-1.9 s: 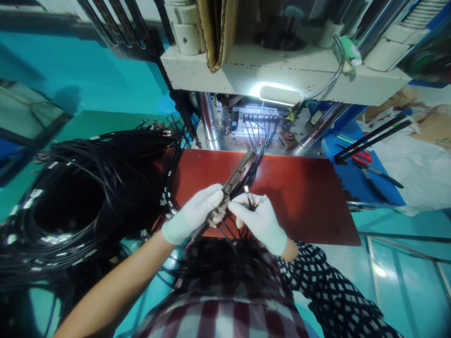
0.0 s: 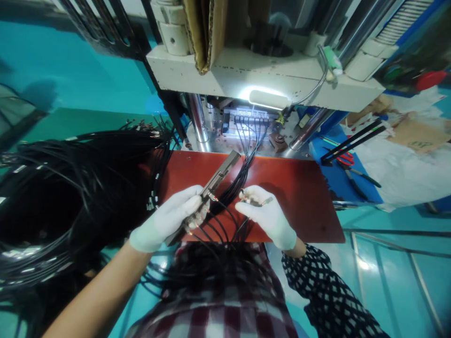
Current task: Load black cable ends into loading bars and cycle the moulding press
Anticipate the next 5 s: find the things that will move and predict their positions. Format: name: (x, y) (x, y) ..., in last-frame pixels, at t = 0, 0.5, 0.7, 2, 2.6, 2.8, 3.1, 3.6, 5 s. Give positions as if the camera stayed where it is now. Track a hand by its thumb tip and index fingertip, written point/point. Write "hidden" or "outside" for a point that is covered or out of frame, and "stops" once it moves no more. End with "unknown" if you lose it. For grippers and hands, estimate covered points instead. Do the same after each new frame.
grey metal loading bar: (206, 193) (215, 202) (215, 201) (200, 188) (214, 202) (213, 204) (214, 198) (205, 194) (212, 203)
bunch of black cables with metal plugs: (218, 230) (218, 239) (218, 240) (218, 228) (226, 235) (225, 236) (228, 228) (221, 225) (227, 227)
left hand: (202, 199)/(207, 206) (214, 207)/(213, 215) (214, 207)/(213, 214) (199, 197)/(203, 202) (212, 208)/(212, 215) (215, 210)/(211, 217) (214, 206)/(209, 213) (203, 203)/(203, 212) (214, 209)/(209, 218)
right hand: (236, 205)/(238, 199) (228, 199)/(234, 220) (229, 199)/(234, 219) (255, 213)/(247, 217) (233, 199)/(237, 209) (233, 199)/(236, 209) (240, 199)/(240, 198) (258, 203)/(258, 212) (240, 192)/(245, 202)

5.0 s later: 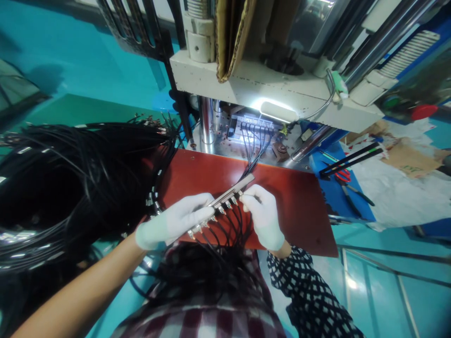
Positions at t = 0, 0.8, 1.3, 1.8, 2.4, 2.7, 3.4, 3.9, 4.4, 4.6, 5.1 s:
bunch of black cables with metal plugs: (227, 230) (228, 230) (228, 229) (230, 230) (228, 231) (227, 233) (222, 237) (215, 238) (214, 237) (213, 238) (209, 242)
right hand: (243, 196)/(247, 206) (242, 195)/(247, 205) (241, 195)/(245, 203) (246, 198)/(242, 197) (245, 201)/(245, 197) (243, 202)/(242, 205) (233, 210)/(234, 211) (225, 215)/(227, 214) (223, 216)/(224, 219) (217, 221)/(221, 226) (210, 226)/(216, 229)

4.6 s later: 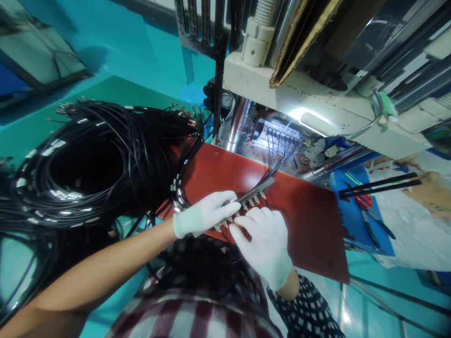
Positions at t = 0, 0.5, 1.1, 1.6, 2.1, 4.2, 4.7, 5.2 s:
grey metal loading bar: (240, 202) (240, 202) (237, 200) (254, 211) (277, 215) (277, 209) stops
grey metal loading bar: (282, 133) (282, 133) (282, 133) (282, 133) (282, 133) hidden hidden (267, 186)
bunch of black cables with metal plugs: (231, 237) (228, 241) (256, 211) (260, 245) (276, 245) (275, 236) stops
bunch of black cables with moulded ends: (269, 173) (269, 173) (269, 173) (269, 173) (268, 176) (264, 180) (284, 206) (228, 217)
left hand: (242, 207)/(232, 214) (242, 204)/(232, 213) (241, 202)/(231, 211) (272, 216)/(255, 217) (283, 158)/(277, 173) (286, 159)/(288, 165) (311, 176)/(304, 185) (241, 162)/(243, 206)
right hand: (235, 221)/(238, 226) (229, 224)/(234, 229) (222, 229)/(224, 237) (293, 205)/(283, 200) (310, 230)/(305, 225) unknown

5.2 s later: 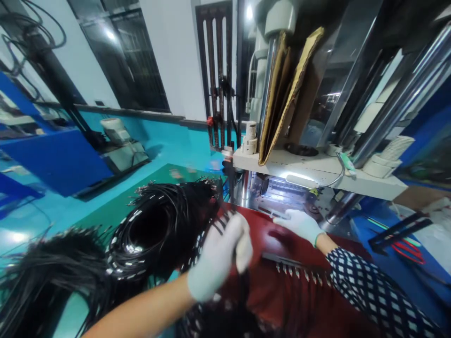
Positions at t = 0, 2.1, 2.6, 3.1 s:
grey metal loading bar: (283, 238) (267, 220) (287, 227) (279, 226)
small clear plastic runner: (278, 215) (277, 211) (373, 242) hidden
left hand: (241, 214)/(247, 247) (244, 214)/(248, 204) (270, 221)/(270, 218) (271, 220)/(272, 218)
right hand: (275, 218)/(287, 222) (281, 218)/(279, 224) (399, 253)/(353, 250) outside

